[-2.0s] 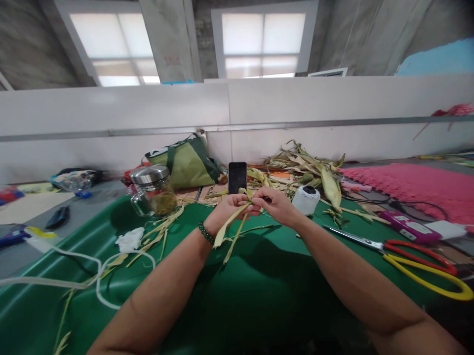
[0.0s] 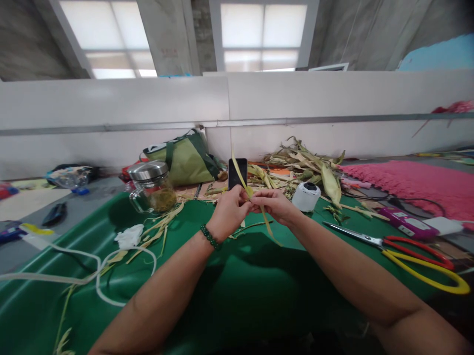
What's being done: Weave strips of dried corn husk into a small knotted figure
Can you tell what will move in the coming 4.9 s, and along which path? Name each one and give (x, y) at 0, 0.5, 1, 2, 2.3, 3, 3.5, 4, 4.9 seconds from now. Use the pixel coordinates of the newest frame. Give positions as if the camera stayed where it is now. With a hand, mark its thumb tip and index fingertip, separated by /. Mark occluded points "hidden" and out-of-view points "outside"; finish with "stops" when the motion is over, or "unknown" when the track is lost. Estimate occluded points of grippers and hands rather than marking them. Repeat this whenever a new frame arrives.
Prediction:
left hand: (251, 205)/(247, 202) (253, 202)/(248, 196) (260, 197)/(251, 198) (263, 201)/(261, 203) (262, 204)/(259, 207) (255, 199)/(256, 196) (253, 188)/(255, 186) (244, 192)/(246, 187) (262, 197)/(263, 200)
right hand: (249, 200)/(250, 201) (249, 197)/(249, 199) (254, 196)/(252, 198) (256, 190)/(259, 193) (256, 189)/(261, 199) (253, 198)/(253, 199) (256, 192)/(257, 194) (256, 216)/(247, 220) (255, 190)/(261, 199)

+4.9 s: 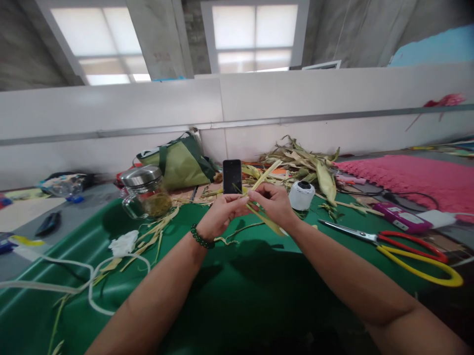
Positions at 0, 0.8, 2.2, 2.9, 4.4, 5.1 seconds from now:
woven corn husk strips: (247, 198) (240, 199) (246, 199) (244, 203) (245, 204) (245, 209)
left hand: (254, 199)/(256, 202) (249, 203)/(246, 199) (251, 201)/(245, 217) (245, 203)/(241, 214) (248, 218)/(249, 221) (248, 222)/(245, 224)
right hand: (248, 192)/(254, 201) (244, 209)/(240, 212) (251, 185)/(256, 202) (254, 191)/(247, 192) (245, 201)/(249, 210) (248, 210)/(249, 215)

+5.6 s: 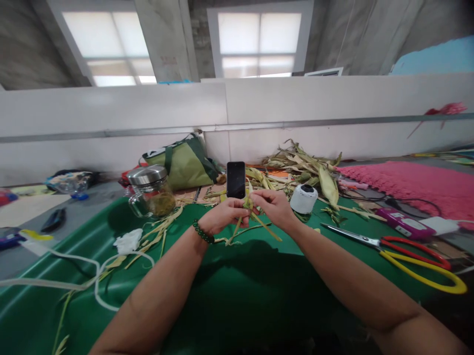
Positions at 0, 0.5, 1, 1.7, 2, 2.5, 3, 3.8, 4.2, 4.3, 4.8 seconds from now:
left hand: (255, 214)/(254, 214) (251, 212)/(250, 218) (255, 209)/(255, 210) (256, 206)/(249, 199) (257, 208)/(248, 202) (256, 207)/(249, 203) (256, 207)/(250, 205) (250, 202)/(251, 207) (253, 205)/(256, 209) (251, 205)/(255, 208) (258, 215)/(257, 210)
right hand: (253, 196)/(248, 200) (251, 202)/(248, 204) (250, 204)/(248, 205) (252, 203)/(251, 203) (253, 204)/(253, 205) (253, 204)/(253, 205) (255, 202)/(255, 204) (253, 196)/(254, 197) (259, 197)/(256, 201) (257, 199)/(254, 197) (259, 194)/(260, 198)

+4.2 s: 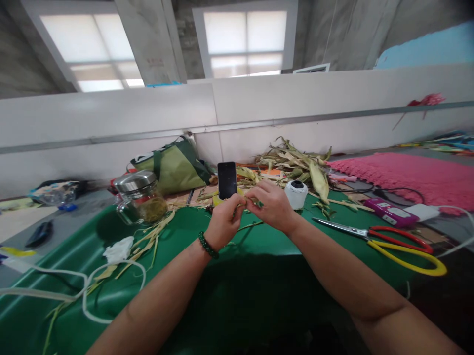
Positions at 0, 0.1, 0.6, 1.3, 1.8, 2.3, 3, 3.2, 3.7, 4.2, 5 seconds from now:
left hand: (242, 205)/(245, 209) (241, 205)/(244, 208) (249, 215)/(247, 210) (247, 213)/(247, 207) (249, 203)/(248, 210) (245, 197)/(237, 205) (249, 202)/(244, 210) (251, 207)/(248, 213) (250, 214)/(240, 205) (245, 218)/(241, 204) (248, 207)/(247, 207)
right hand: (247, 197)/(245, 201) (247, 199)/(243, 197) (248, 194)/(249, 198) (243, 192)/(250, 202) (246, 186)/(254, 196) (240, 208)/(245, 213) (242, 200)/(246, 206) (243, 195)/(249, 201) (239, 213)/(243, 212) (247, 205)/(250, 202) (238, 198)/(249, 205)

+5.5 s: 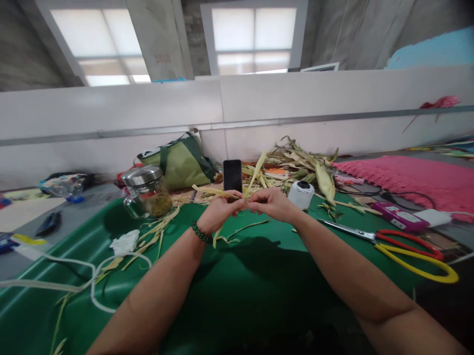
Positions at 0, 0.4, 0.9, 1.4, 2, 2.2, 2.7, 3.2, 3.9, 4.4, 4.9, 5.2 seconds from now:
woven corn husk strips: (245, 199) (245, 200) (247, 200) (245, 199) (248, 196) (247, 195) (248, 199) (251, 203) (249, 208) (249, 210) (247, 212) (240, 199)
left hand: (253, 200)/(246, 201) (248, 194)/(243, 198) (253, 198)/(246, 204) (248, 193)/(241, 198) (254, 195)/(249, 196) (252, 198)/(249, 196) (249, 207)/(258, 208) (261, 213)/(257, 220) (259, 212)/(254, 216) (258, 215)/(255, 221) (259, 218)/(254, 223) (249, 197)/(248, 201)
right hand: (247, 206)/(250, 209) (248, 205)/(251, 207) (245, 206)/(247, 205) (246, 207)/(248, 204) (250, 200)/(249, 201) (251, 197)/(252, 198) (249, 195)/(250, 201) (249, 198)/(254, 207) (252, 209)/(252, 210) (252, 208)/(254, 211) (249, 204)/(251, 207) (256, 189)/(257, 195)

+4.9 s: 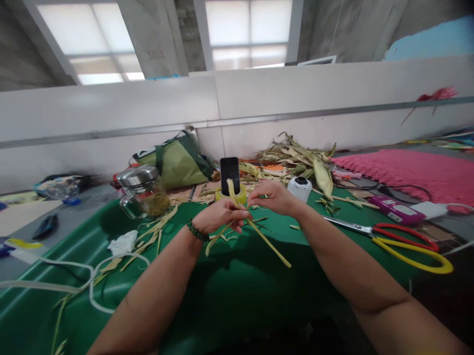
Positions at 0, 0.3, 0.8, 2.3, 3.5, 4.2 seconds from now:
woven corn husk strips: (244, 210) (237, 197) (242, 199) (249, 196) (243, 200) (239, 196)
left hand: (256, 216)/(251, 220) (246, 195)/(245, 199) (244, 194)/(242, 200) (253, 197)/(254, 197) (248, 201)/(245, 210) (247, 195)/(246, 189)
right hand: (246, 202)/(248, 204) (252, 187)/(254, 192) (242, 206)/(251, 211) (248, 185)/(255, 192) (246, 205)/(247, 206) (245, 199)/(244, 201)

